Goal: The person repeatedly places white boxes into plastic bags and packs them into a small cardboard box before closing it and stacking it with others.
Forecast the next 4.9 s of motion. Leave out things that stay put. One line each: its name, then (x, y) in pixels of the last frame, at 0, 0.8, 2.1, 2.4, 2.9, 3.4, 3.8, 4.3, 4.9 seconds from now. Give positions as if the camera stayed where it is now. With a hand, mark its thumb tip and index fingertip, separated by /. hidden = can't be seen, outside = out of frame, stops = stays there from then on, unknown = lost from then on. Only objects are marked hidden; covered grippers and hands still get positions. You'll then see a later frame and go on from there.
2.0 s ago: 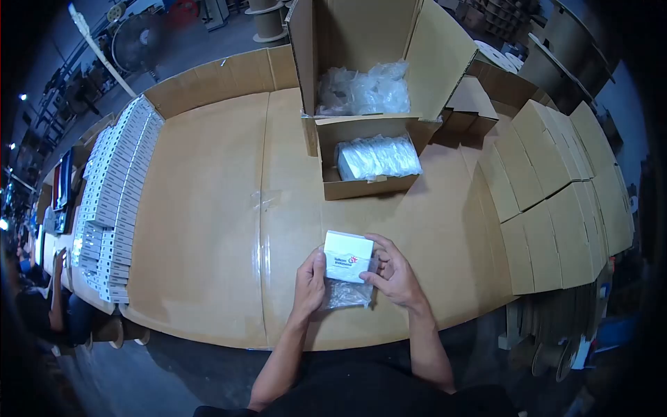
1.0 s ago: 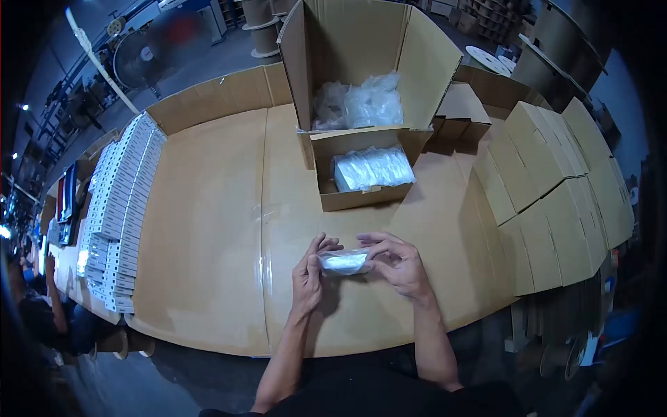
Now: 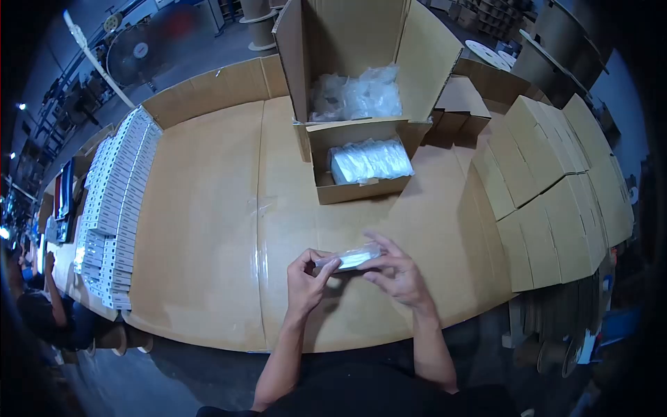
small white box with logo: (352, 260) (339, 268) (349, 165) hidden hidden hidden hidden hidden hidden
clear plastic bag: (350, 257) (338, 269) (349, 165) hidden hidden hidden hidden hidden hidden
small white box with logo: hidden hidden (99, 236) (103, 250) (290, 245) (390, 220) (402, 215) (423, 177) (367, 219)
clear plastic bag: hidden hidden hidden hidden hidden hidden (340, 81) (368, 165) (352, 255)
left hand: (336, 260)/(330, 264) (337, 278)/(332, 250) (100, 245)/(92, 233) (107, 265)/(102, 260) (261, 246)/(247, 241) (348, 104)/(338, 99) (334, 65)/(331, 62) (362, 145)/(357, 143) (337, 215)/(341, 222)
right hand: (367, 273)/(363, 265) (361, 276)/(353, 264) (341, 177)/(351, 170) (320, 205)/(340, 170) (302, 262)/(310, 230) (403, 228)/(407, 211) (418, 225)/(421, 206) (420, 206)/(419, 193) (366, 245)/(372, 242)

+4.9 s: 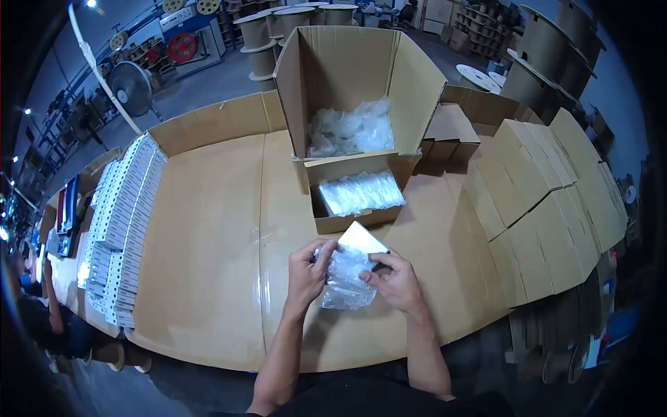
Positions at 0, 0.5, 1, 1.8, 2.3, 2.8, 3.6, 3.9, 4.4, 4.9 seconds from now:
small white box with logo: (361, 247) (360, 244) (369, 247) (359, 258) (356, 269) (356, 275) (359, 265) (399, 234) (360, 243) (356, 263)
clear plastic bag: (347, 279) (345, 280) (358, 272) (348, 269) (344, 285) (341, 290) (336, 278) (345, 290) (351, 294) (350, 295)
left hand: (333, 243)/(337, 250) (327, 250)/(327, 256) (314, 276)/(307, 256) (319, 269)/(314, 264) (338, 261)/(328, 260) (354, 268)/(356, 254) (347, 288)/(330, 264) (350, 299)/(335, 273) (355, 302)/(342, 273) (353, 296)/(342, 273)
right hand: (360, 271)/(366, 267) (367, 258)/(364, 268) (387, 250)/(378, 262) (365, 267)/(362, 275) (361, 275)/(362, 283) (353, 285)/(364, 286) (358, 284)/(365, 285) (401, 255)/(418, 232) (373, 260)/(392, 242) (373, 262)/(379, 250)

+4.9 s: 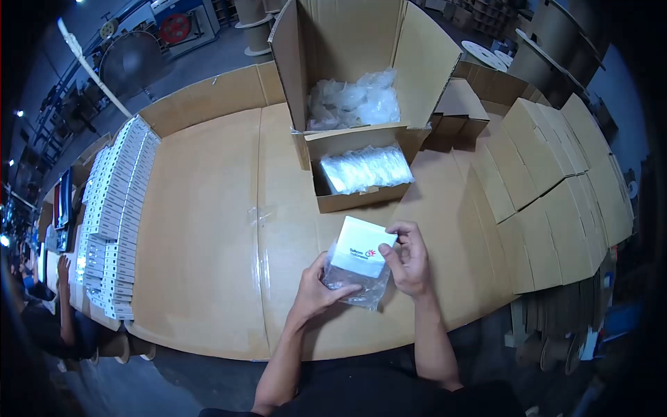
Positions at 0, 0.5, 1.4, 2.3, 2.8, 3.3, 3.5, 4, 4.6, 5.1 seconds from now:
small white box with logo: (363, 247) (352, 260) (348, 272) (350, 272) (345, 177) (320, 169) (329, 171) (321, 175) stops
clear plastic bag: (355, 280) (351, 286) (348, 275) (348, 274) (348, 172) (320, 168) (329, 171) (321, 175) stops
small white box with logo: hidden hidden hidden hidden hidden hidden hidden (96, 243) (127, 253) (348, 243)
left hand: (359, 282)/(347, 257) (328, 259)/(334, 248) (342, 275)/(338, 267) (342, 283)/(339, 260) (256, 271)/(238, 250) (188, 294)/(172, 280) (161, 297)/(149, 287) (102, 248)/(89, 233) (137, 273)/(124, 269) (308, 242)/(293, 223)
right hand: (382, 246)/(388, 233) (364, 276)/(366, 246) (360, 275)/(353, 269) (363, 279)/(354, 262) (360, 200)/(368, 186) (320, 186)/(321, 172) (320, 193)/(323, 180) (307, 204)/(321, 179) (288, 254)/(292, 210) (357, 255)/(368, 227)

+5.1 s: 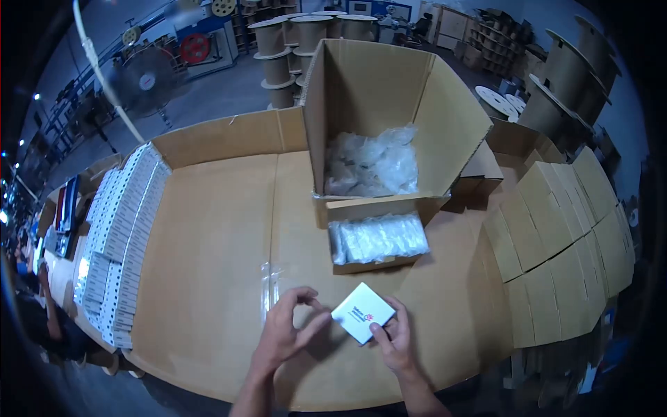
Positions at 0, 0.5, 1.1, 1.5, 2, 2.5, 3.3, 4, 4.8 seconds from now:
small white box with logo: (363, 313) (416, 289) (448, 162) (419, 137) (426, 126) (421, 156) (392, 316) (347, 326) (389, 324)
clear plastic bag: hidden hidden (381, 156) (378, 150) (385, 149) (391, 180) (359, 341) (336, 366) (356, 337)
left hand: (326, 315)/(313, 296) (340, 171)/(339, 169) (383, 142)/(373, 140) (362, 134)/(349, 139) (352, 138)/(337, 140) (391, 168)/(382, 166) (329, 313)/(325, 329) (343, 329)/(328, 332) (339, 328)/(328, 328)
right hand: (371, 325)/(383, 298) (426, 300)/(435, 277) (425, 190)/(436, 181) (411, 144)/(410, 149) (417, 133)/(418, 133) (419, 177)/(416, 181) (389, 338)/(389, 338) (351, 362)/(350, 344) (375, 352)/(382, 345)

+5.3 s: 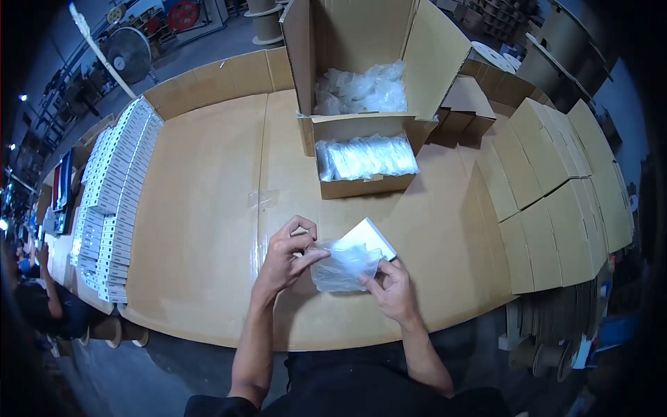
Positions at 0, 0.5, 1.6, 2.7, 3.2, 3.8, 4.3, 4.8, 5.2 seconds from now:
small white box with logo: (365, 245) (395, 229) (373, 238) (356, 249) (352, 258) (337, 263) (341, 275) (341, 272) (341, 266)
clear plastic bag: (343, 267) (345, 269) (348, 274) (345, 275) (348, 281) (341, 282) (342, 280) (341, 273) (341, 266)
left hand: (328, 254)/(314, 254) (346, 271)/(335, 250) (349, 272)/(343, 255) (321, 261)/(322, 255) (319, 257)/(321, 252) (325, 261)/(310, 241) (321, 262)/(315, 255) (320, 262)/(314, 259) (323, 264)/(309, 262)
right hand: (358, 276)/(363, 268) (398, 251)/(395, 240) (384, 246)/(402, 230) (362, 260)/(376, 233) (361, 257)/(369, 236) (360, 268)/(358, 253) (363, 254)/(365, 244) (358, 260)/(353, 259) (360, 256)/(354, 247)

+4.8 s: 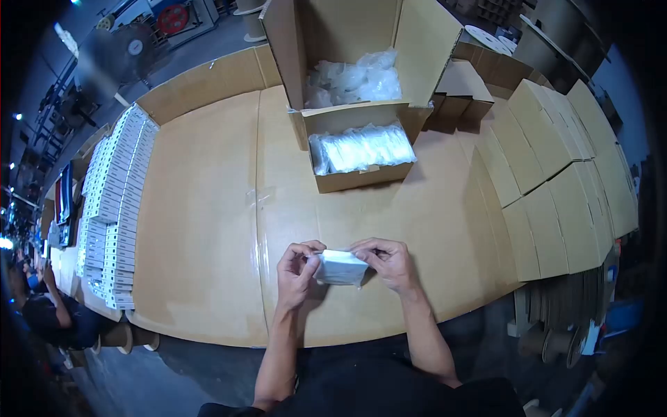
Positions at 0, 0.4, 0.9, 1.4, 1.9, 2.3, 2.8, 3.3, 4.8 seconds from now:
small white box with logo: (341, 267) (340, 261) (332, 261) (342, 264) (336, 269) (342, 219) (326, 146) (321, 150) hidden
clear plastic bag: (341, 268) (340, 261) (334, 259) (344, 261) (336, 269) (345, 221) (326, 146) (321, 150) hidden
small open cardboard box: (361, 151) (361, 151) (361, 151) (361, 151) (361, 151) (361, 151) (361, 151) (361, 151) (364, 205)
left hand: (319, 258)/(312, 255) (321, 260)/(307, 259) (329, 266)/(323, 265) (322, 258)/(314, 266) (331, 281)/(325, 261) (308, 264)/(288, 237) (290, 268)/(277, 248) (276, 257)/(265, 239) (305, 218)/(304, 203)
right hand: (357, 254)/(352, 253) (358, 250)/(352, 241) (349, 260)/(344, 256) (351, 278)/(340, 265) (352, 271)/(342, 255) (366, 228)/(363, 209) (336, 167)/(341, 147) (329, 168)/(330, 148) (425, 205)/(433, 192)

